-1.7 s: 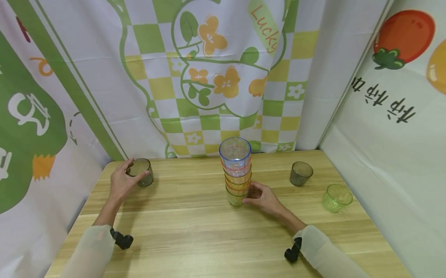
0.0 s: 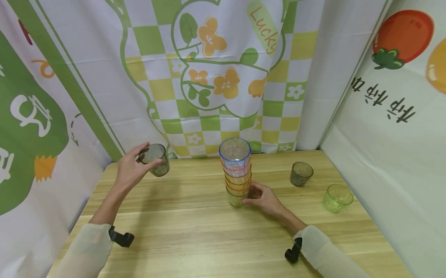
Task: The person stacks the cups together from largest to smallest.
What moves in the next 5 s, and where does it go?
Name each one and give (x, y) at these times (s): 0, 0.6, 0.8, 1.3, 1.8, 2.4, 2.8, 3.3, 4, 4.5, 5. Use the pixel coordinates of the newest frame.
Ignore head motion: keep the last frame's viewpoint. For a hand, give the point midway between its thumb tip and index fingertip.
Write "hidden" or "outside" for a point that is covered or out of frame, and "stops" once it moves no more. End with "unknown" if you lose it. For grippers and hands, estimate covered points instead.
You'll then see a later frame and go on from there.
dark gray transparent cup: (155, 160) (164, 155) (167, 153) (173, 149) (179, 144) (187, 136) (194, 131) (209, 129) (228, 133) (234, 142) (235, 146)
left hand: (159, 152) (167, 147) (170, 145) (176, 141) (182, 136) (189, 127) (196, 123) (211, 121) (231, 126) (239, 135) (240, 140)

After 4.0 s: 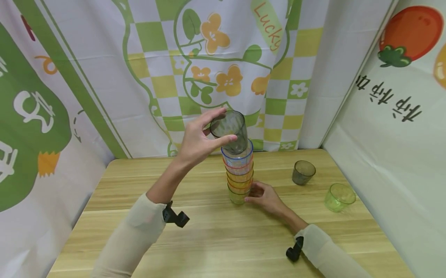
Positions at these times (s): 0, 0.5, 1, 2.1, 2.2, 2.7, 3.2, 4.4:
dark gray transparent cup: (230, 131) (236, 141) stops
left hand: (234, 124) (242, 133) (243, 138) (220, 158) (221, 164) (231, 185) (237, 186) (240, 187)
right hand: (247, 191) (247, 191) (247, 191) (254, 190) (256, 190) (267, 192) (286, 191) (331, 191)

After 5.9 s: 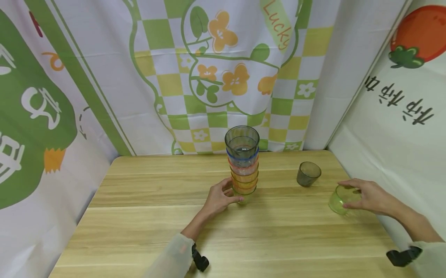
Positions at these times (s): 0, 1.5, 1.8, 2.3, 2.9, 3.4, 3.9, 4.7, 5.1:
light green transparent cup: (344, 198) (327, 174) (322, 168) (316, 160) (308, 149) (301, 137) (291, 127) (269, 119) (258, 124)
right hand: (341, 194) (331, 169) (327, 163) (324, 156) (317, 144) (313, 133) (305, 122) (280, 115) (265, 119)

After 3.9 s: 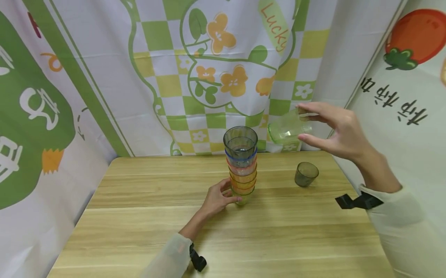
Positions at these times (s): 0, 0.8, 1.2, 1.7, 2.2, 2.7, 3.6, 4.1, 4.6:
light green transparent cup: (289, 127) (266, 119) (255, 124) (251, 128) (250, 133) (246, 138) (244, 141) stops
right hand: (302, 123) (277, 116) (263, 119) (258, 123) (251, 130) (245, 135) (240, 140) stops

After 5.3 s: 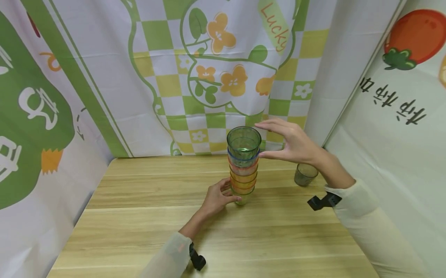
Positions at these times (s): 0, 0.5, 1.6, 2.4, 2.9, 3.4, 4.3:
right hand: (259, 141) (271, 147) (291, 161) (301, 169) (304, 169) (305, 170) (307, 165)

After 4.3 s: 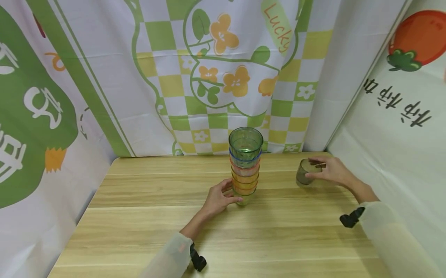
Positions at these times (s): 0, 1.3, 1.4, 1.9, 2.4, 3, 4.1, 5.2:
small smoky gray transparent cup: (308, 171) (302, 154) (302, 152) (301, 145) (301, 137) (297, 129) (278, 121) (258, 129)
right hand: (309, 166) (306, 149) (307, 147) (305, 142) (303, 134) (302, 124) (281, 119) (257, 127)

